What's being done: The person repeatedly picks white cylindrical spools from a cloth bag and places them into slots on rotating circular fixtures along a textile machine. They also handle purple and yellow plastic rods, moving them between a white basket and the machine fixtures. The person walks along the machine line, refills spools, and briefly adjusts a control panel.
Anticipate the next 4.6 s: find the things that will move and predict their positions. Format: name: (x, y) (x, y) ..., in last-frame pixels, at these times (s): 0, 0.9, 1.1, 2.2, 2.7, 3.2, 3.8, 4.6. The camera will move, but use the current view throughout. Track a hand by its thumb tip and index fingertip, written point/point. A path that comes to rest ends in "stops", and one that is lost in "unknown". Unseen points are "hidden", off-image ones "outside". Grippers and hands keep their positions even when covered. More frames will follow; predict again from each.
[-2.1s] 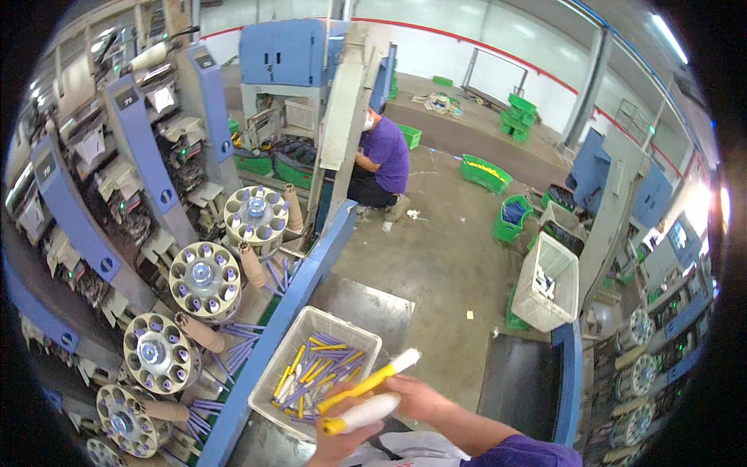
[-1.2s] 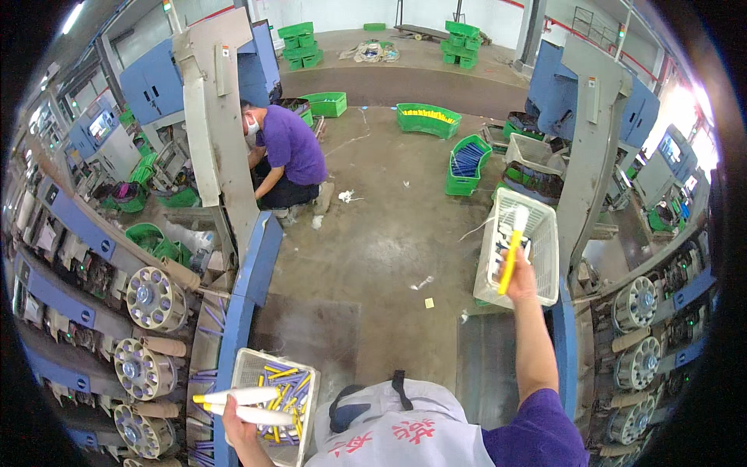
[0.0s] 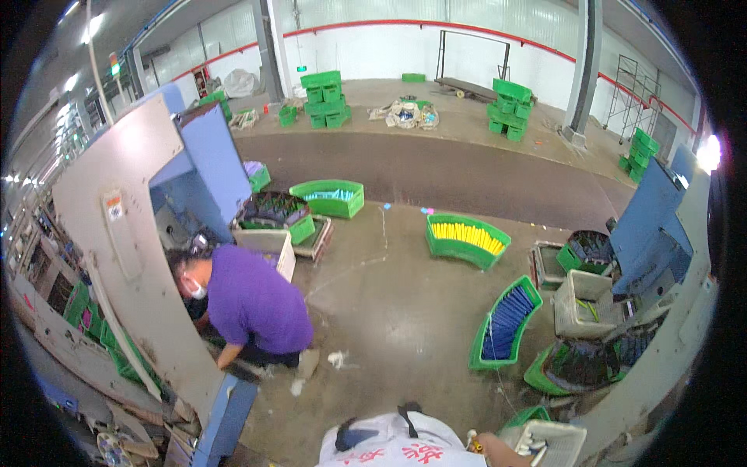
nearly empty yellow bobbin: (474, 444) (452, 127) (437, 71) hidden hidden hidden hidden hidden
left hand: (303, 446)/(298, 446) (381, 119)/(374, 120) (381, 114)/(373, 115) (341, 434)/(329, 432) outside unknown
right hand: (473, 430)/(471, 434) (458, 138)/(460, 146) (427, 141)/(430, 141) (314, 430)/(320, 430) outside unknown

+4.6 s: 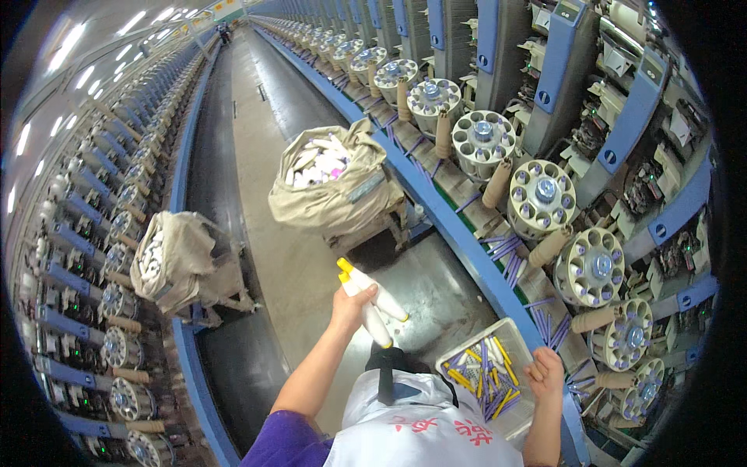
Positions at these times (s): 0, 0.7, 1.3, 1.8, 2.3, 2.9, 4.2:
pair of white yarn spools with yellow cores: (372, 305) (418, 201) (386, 153) (380, 175) (383, 186) stops
beige cloth bag of spools: (330, 181) (330, 181) (331, 177) (331, 166) (328, 177) hidden hidden
left hand: (373, 287)/(369, 280) (407, 209)/(424, 196) (361, 175)/(351, 168) (334, 121)/(332, 125) (367, 156)/(359, 155) (507, 271)/(502, 268) (529, 272)/(535, 263)
right hand: (542, 356)/(539, 360) (429, 198)/(419, 204) (381, 154)/(388, 153) (378, 188)/(383, 177) (438, 262)/(439, 262) (476, 393)/(475, 393) (496, 362)/(494, 371)

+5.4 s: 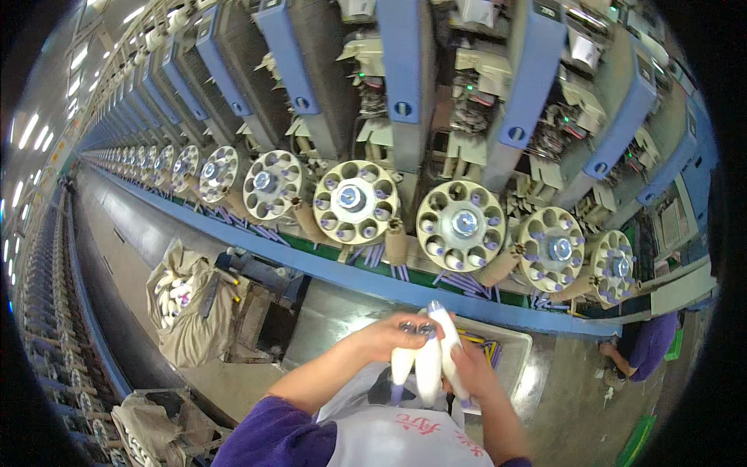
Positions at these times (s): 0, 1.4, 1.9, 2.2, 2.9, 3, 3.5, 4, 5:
half-full white spool with purple core: (402, 365) (261, 271) (239, 241) (215, 213) (250, 225) (245, 222) (238, 187) (246, 185) (244, 181)
slim white spool with purple core: (449, 350) (282, 227) (265, 210) (239, 190) (363, 267) stops
full white spool with purple core: (428, 365) (264, 242) (240, 218) (220, 194) (250, 203) (246, 197) hidden hidden (199, 170)
left hand: (423, 344)/(441, 335) (228, 239)/(243, 230) (219, 215)/(232, 209) (202, 192)/(214, 190) (256, 200)/(263, 207) (250, 193)/(256, 202) (244, 187)/(250, 191) (251, 195)/(249, 181) (202, 168)/(205, 166)
right hand: (452, 357)/(445, 353) (450, 296)/(449, 300) (292, 239)/(295, 232) (332, 182)/(325, 179) (260, 204)/(255, 219) (242, 201)/(241, 219) (242, 177)/(243, 183) (248, 191)/(247, 194) (200, 182)/(210, 176)

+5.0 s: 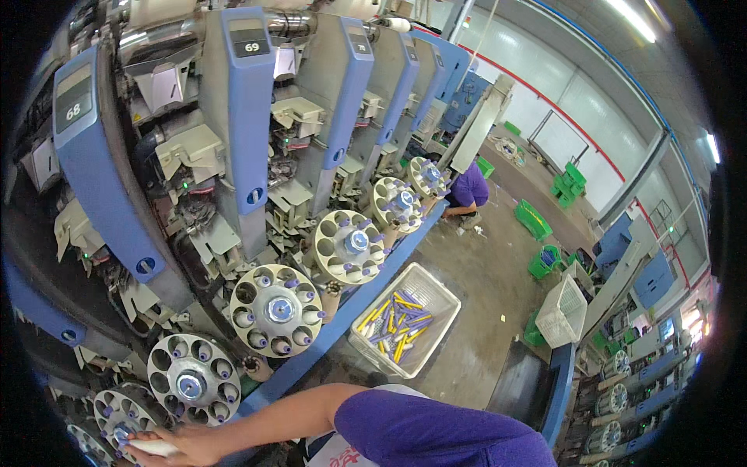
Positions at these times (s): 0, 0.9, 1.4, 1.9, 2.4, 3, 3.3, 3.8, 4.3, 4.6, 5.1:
full white spool with purple core: (152, 445) (173, 447) (181, 434) (176, 446) (175, 425) (195, 415) hidden hidden hidden hidden hidden
left hand: (141, 439)/(134, 433) (149, 464)/(153, 452) (156, 457)/(159, 446) (147, 462)/(153, 452) (158, 430)/(161, 421) (189, 422)/(186, 421) (193, 426)/(191, 424) (203, 401)/(186, 397) (388, 350)/(386, 345) (410, 342)/(406, 343) (398, 344)/(395, 340)
right hand: (175, 454)/(164, 437) (188, 428)/(187, 422) (204, 419)/(196, 407) (246, 361)/(244, 359) (186, 431)/(172, 411) (187, 410)/(195, 416) (182, 337)/(184, 336) (214, 392)/(199, 384) (435, 350)/(437, 352) (423, 341)/(423, 340) (412, 333)/(412, 332)

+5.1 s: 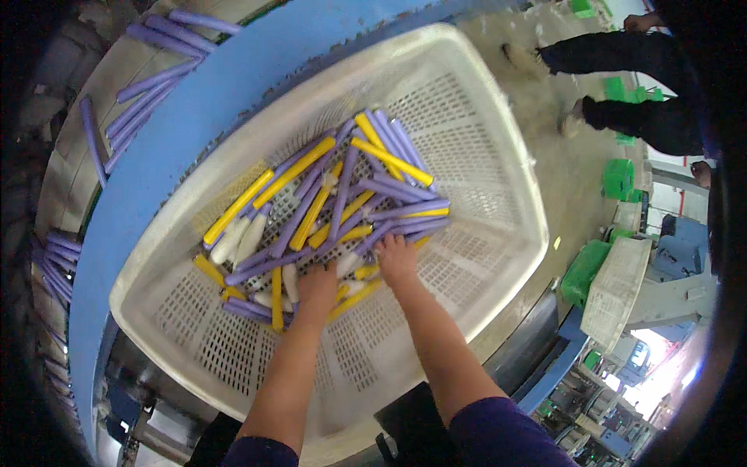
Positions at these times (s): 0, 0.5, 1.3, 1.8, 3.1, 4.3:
left hand: (330, 282)/(328, 265) (250, 456)/(228, 438) unknown
right hand: (380, 252)/(382, 247) (325, 466)/(310, 446) unknown

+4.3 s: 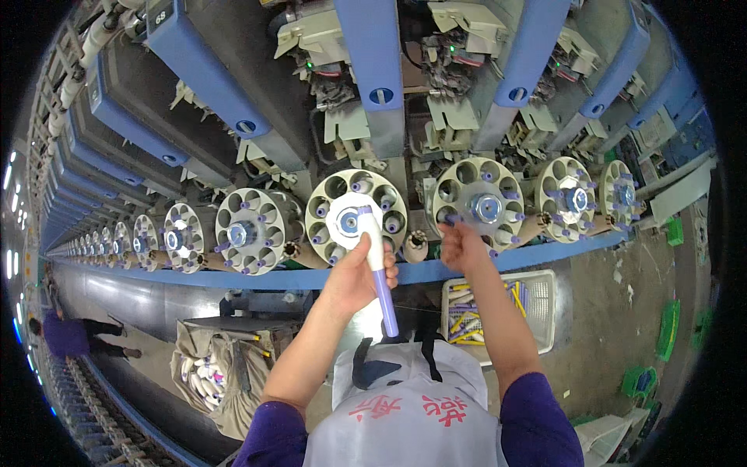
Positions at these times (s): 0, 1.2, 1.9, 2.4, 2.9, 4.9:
partly wound purple bobbin: (377, 266) (487, 204) hidden hidden hidden hidden
small white spool with purple core: hidden hidden (474, 250) (402, 232) (441, 276) (208, 325)
short white spool with purple core: (469, 298) (469, 298) (469, 298) (472, 297) (456, 325) hidden
left hand: (361, 233)/(388, 247) (493, 145)/(498, 156) (462, 284)/(465, 276) (409, 244)/(413, 243) (440, 279)/(441, 278) (187, 305)/(193, 305)
right hand: (454, 220)/(443, 227) (542, 279)/(540, 281) outside (466, 302)/(468, 299) (457, 336)/(462, 331) (244, 234)/(249, 231)

